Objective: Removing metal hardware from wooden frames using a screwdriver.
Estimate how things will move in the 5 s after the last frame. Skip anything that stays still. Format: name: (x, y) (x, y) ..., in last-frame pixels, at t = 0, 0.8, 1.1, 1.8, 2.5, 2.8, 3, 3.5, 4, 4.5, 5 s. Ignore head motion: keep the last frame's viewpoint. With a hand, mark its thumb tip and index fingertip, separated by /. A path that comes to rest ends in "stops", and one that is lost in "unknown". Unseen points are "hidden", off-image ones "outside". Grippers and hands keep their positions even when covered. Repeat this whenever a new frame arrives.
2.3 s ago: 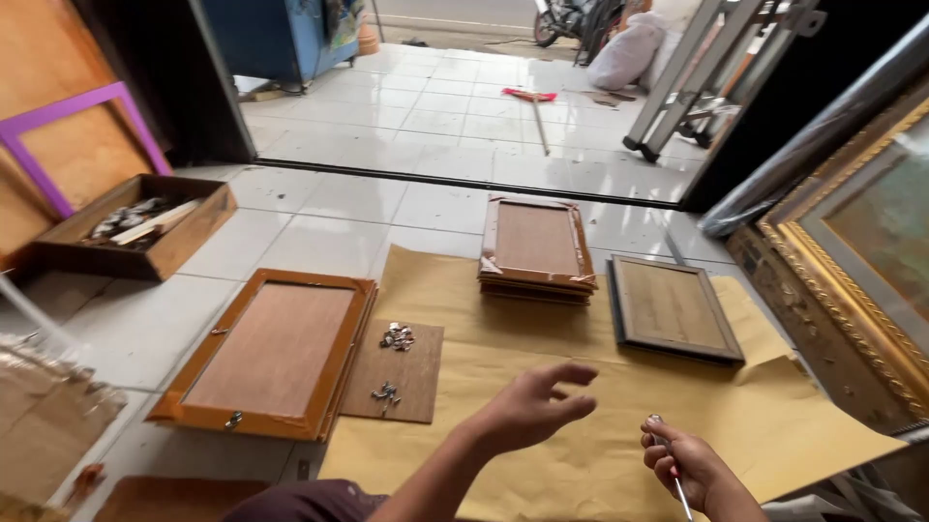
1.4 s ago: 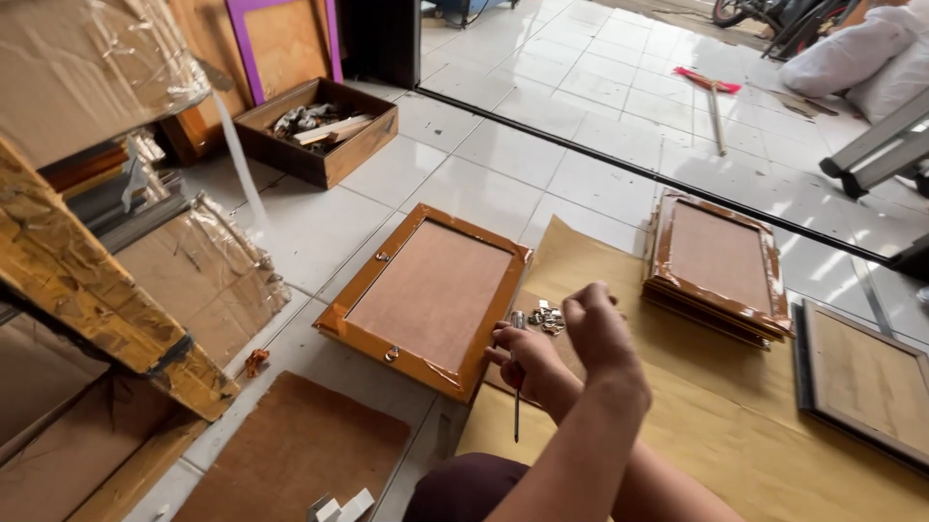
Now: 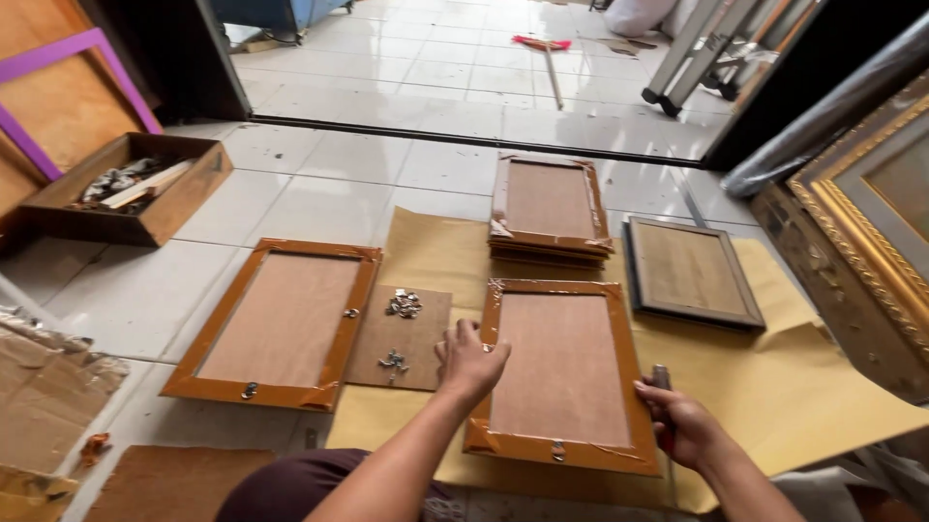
screwdriver with clear and red handle: (665, 418) (645, 378) (600, 388) (581, 404) (578, 414) (571, 415) (575, 409) (570, 417) (567, 412) (561, 421) (555, 419)
orange-brown wooden picture frame: (560, 371) (554, 360) (547, 353) stops
left hand: (508, 341)/(478, 327) (533, 440)/(541, 428) (532, 446)/(535, 434) (532, 440)/(535, 437) (517, 463)/(544, 430) (505, 480)/(549, 440) (511, 476)/(545, 445) (551, 449)/(536, 450) (562, 449)/(528, 452) (547, 449)/(527, 458) (555, 447)/(530, 449)
right hand: (635, 386)/(644, 379) (650, 346)/(652, 337) (586, 379)/(600, 359) (566, 408)/(581, 386) (562, 418)/(582, 374) (568, 394)/(574, 385) (571, 386)/(596, 398) (579, 424)/(595, 420) (559, 400)/(561, 359) (565, 424)/(571, 427) (528, 401)/(536, 337)

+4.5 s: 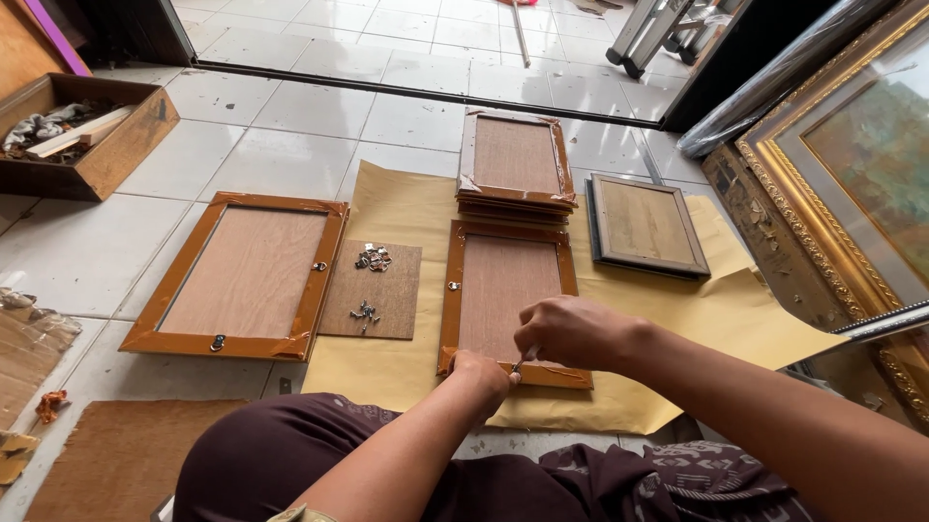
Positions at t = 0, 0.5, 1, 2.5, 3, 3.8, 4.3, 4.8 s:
left hand: (513, 382)/(495, 393) (521, 380)/(497, 386) (521, 383)/(493, 389) (515, 382)/(500, 387) (502, 382)/(512, 380) (491, 390)/(499, 386) (494, 391)/(502, 390) (484, 399)/(508, 391)
right hand: (531, 356)/(536, 357) (497, 334)/(503, 277) (547, 342)/(535, 353) (525, 335)/(521, 313) (493, 368)/(481, 276) (510, 392)/(479, 290) (532, 356)/(539, 377) (507, 327)/(551, 343)

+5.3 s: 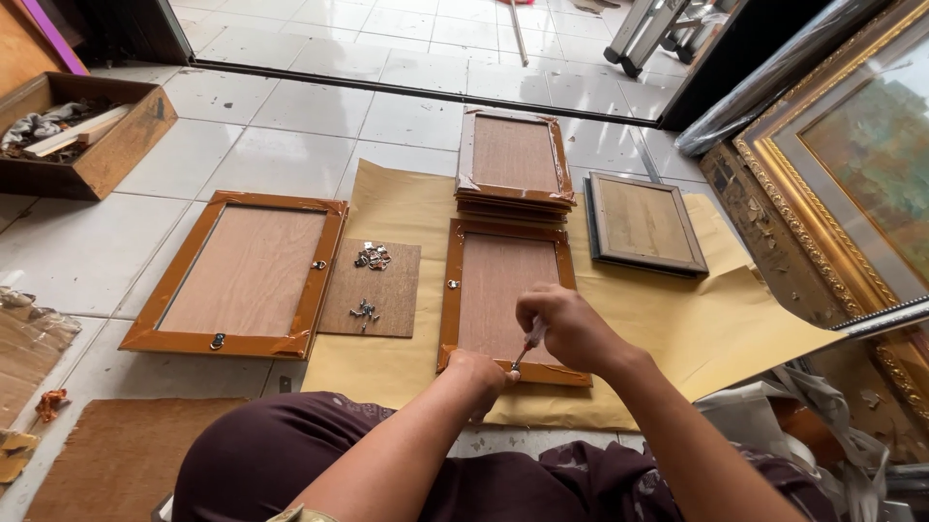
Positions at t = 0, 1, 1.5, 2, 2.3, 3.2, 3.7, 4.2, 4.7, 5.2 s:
left hand: (513, 391)/(518, 379) (471, 431)/(513, 382) (469, 431)/(513, 383) stops
right hand: (557, 328)/(530, 335) (558, 307)/(567, 309) (574, 294)/(578, 301) (577, 288)/(573, 291) (603, 289)/(575, 288) (586, 289)/(554, 294) (594, 291)/(563, 288) (582, 292)/(569, 295) stops

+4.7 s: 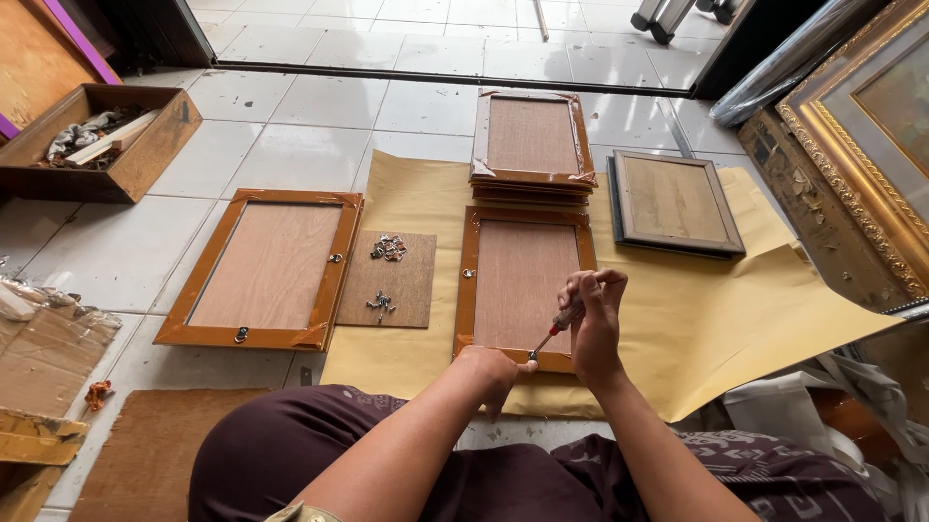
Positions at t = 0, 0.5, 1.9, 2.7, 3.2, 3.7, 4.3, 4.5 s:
screwdriver with clear and red handle: (560, 320) (559, 319) (563, 317) (566, 319) (591, 324) (592, 324) (558, 318) (562, 325)
left hand: (488, 424)/(531, 371) (487, 422)/(530, 370) (491, 422)/(534, 370) (491, 424)/(535, 371) (515, 410)/(536, 375) (528, 342)/(531, 342) (523, 326)/(527, 324) (531, 334)/(529, 336)
right hand: (594, 273)/(593, 276) (594, 274)/(591, 274) (608, 271)/(592, 278) (635, 277)/(576, 293) (621, 264)/(622, 280) (655, 276)/(653, 294) (527, 318)/(530, 321) (533, 333)/(537, 337)

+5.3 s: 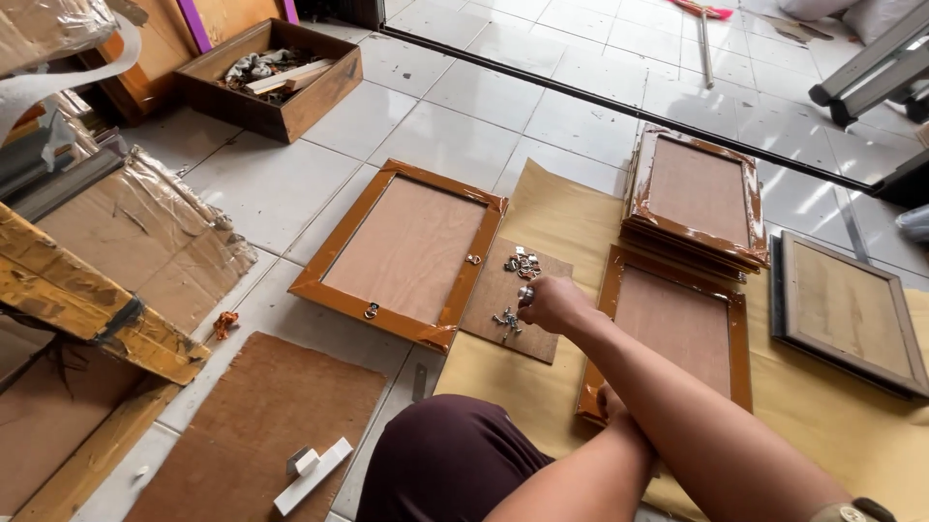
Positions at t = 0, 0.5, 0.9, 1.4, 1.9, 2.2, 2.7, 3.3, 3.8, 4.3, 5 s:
screwdriver with clear and red handle: (528, 294) (749, 468) (728, 502) (709, 495) (700, 446) (626, 260) (540, 242) (538, 251) (827, 440) (793, 427) (815, 410)
orange-brown wooden picture frame: (671, 348) (671, 348) (671, 348) (671, 348) (671, 348) (671, 348) (671, 348) (671, 348) (671, 348) (672, 353) (692, 368)
left hand: (650, 439)/(647, 423) (646, 426)/(647, 418) (616, 459)/(638, 415) (641, 413)/(647, 390) (605, 319)/(587, 301) (572, 290)/(563, 289) (552, 275)/(582, 281) (559, 254)/(602, 266) (738, 376)/(716, 392) (622, 333)/(576, 318) (670, 431)/(627, 381)
right hand: (522, 316)/(524, 312) (706, 447)/(704, 443) (670, 482)/(664, 461) (669, 473)/(657, 459) (677, 457)/(680, 461) (604, 273)/(615, 276) (521, 255)/(536, 261) (522, 265)/(538, 268) (717, 408)/(725, 411) (767, 430)/(775, 453) (798, 412)/(795, 400)

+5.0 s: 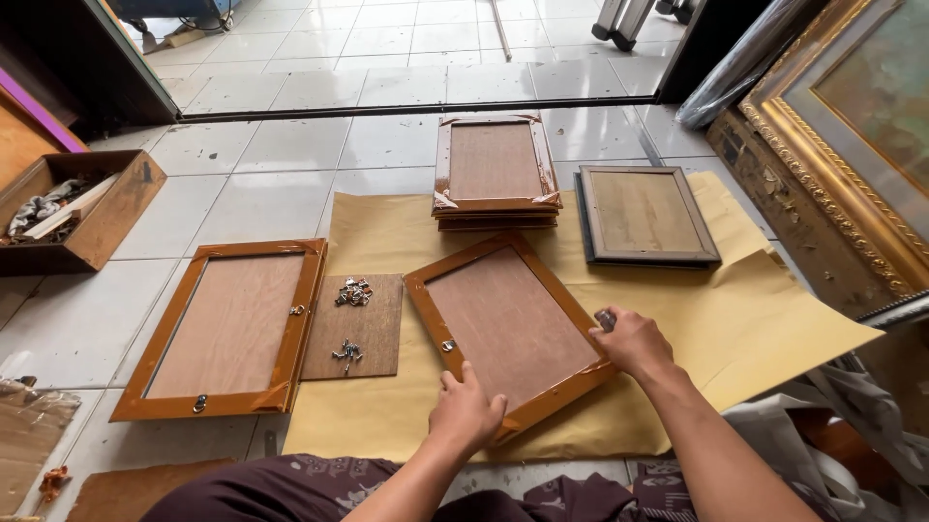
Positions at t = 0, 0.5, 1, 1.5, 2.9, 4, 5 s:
screwdriver with clear and red handle: (610, 322) (649, 357) (614, 336) (589, 302) (534, 345) (529, 351) (526, 364)
left hand: (501, 394)/(462, 365) (491, 407)/(484, 343) (490, 391)/(492, 358) (515, 395)/(518, 378) (488, 392)/(492, 372) (482, 389)/(485, 375) (499, 416)/(514, 390)
right hand: (594, 330)/(598, 320) (603, 341)/(612, 347) (595, 341)/(611, 337) (572, 303)/(577, 290) (530, 310)/(532, 324) (530, 316)/(530, 325) (525, 351)/(561, 354)

